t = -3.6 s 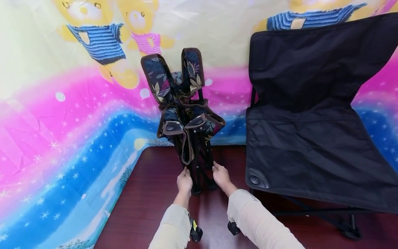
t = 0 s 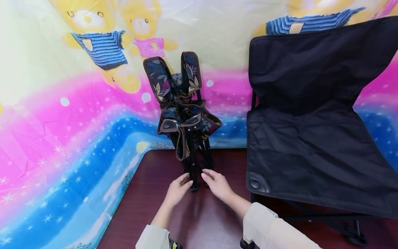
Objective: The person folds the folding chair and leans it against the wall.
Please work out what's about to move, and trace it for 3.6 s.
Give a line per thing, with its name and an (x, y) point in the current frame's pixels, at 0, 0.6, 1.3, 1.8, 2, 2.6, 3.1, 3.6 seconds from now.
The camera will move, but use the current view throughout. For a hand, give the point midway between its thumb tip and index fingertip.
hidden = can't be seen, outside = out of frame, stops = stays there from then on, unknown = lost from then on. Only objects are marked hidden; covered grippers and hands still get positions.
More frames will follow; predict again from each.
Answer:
left hand: (193, 177) (200, 175) (209, 172) (219, 174) (223, 175) (240, 181) (257, 189) (262, 193)
right hand: (203, 172) (206, 173) (222, 170) (243, 170) (252, 170) (285, 176) (310, 182) (336, 187)

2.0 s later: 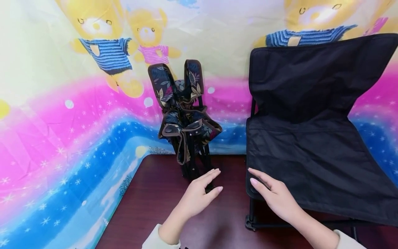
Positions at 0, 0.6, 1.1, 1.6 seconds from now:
left hand: (224, 179) (241, 185) (257, 192) (262, 197)
right hand: (252, 174) (284, 180) (308, 187) (333, 192)

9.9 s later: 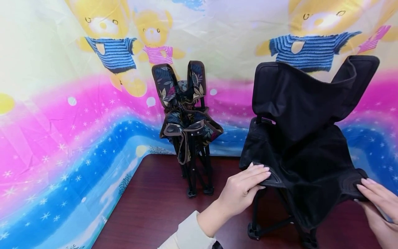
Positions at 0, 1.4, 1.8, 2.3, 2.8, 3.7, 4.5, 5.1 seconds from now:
left hand: (270, 180) (274, 177) (278, 178) (280, 179) (284, 180) (288, 179) (289, 175) (290, 175)
right hand: (364, 194) (346, 186) (342, 185) (339, 185) (336, 184) (326, 180) (317, 175) (319, 175)

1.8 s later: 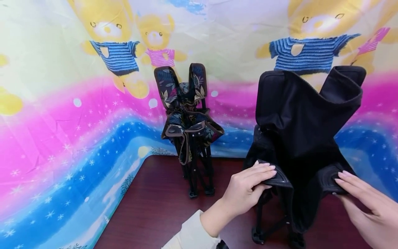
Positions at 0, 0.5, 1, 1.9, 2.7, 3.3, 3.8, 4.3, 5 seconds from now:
left hand: (277, 178) (279, 179) (283, 180) (287, 179) (288, 175) (289, 175) (288, 176) (287, 176) (273, 170)
right hand: (340, 184) (337, 185) (334, 184) (324, 180) (316, 175) (317, 175) (320, 176) (321, 176) (327, 180)

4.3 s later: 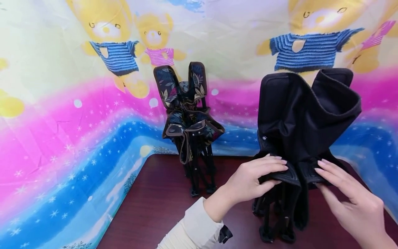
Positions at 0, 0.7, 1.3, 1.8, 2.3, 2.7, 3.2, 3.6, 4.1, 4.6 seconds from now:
left hand: (287, 175) (273, 170) (260, 179) (250, 183) (252, 191) (257, 199) (262, 207) (264, 210) (267, 210) (268, 211)
right hand: (322, 176) (328, 180) (328, 193) (321, 200) (316, 204) (313, 206) (308, 211) (307, 213) (305, 210) (302, 211)

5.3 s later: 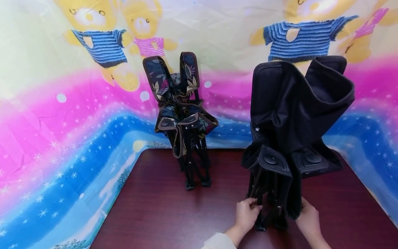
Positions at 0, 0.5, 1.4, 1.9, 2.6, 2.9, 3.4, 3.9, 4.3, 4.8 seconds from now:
black folding chair: (290, 138) (289, 138) (280, 129) (273, 124) (269, 120) (267, 119) (265, 115) (264, 113) (263, 112) (262, 109)
left hand: (264, 204) (264, 203) (257, 192) (253, 183) (251, 178) (251, 175) (250, 172) (249, 168) (248, 165) (248, 163)
right hand: (294, 204) (294, 204) (286, 191) (281, 181) (277, 176) (275, 173) (273, 169) (272, 165) (271, 163) (271, 161)

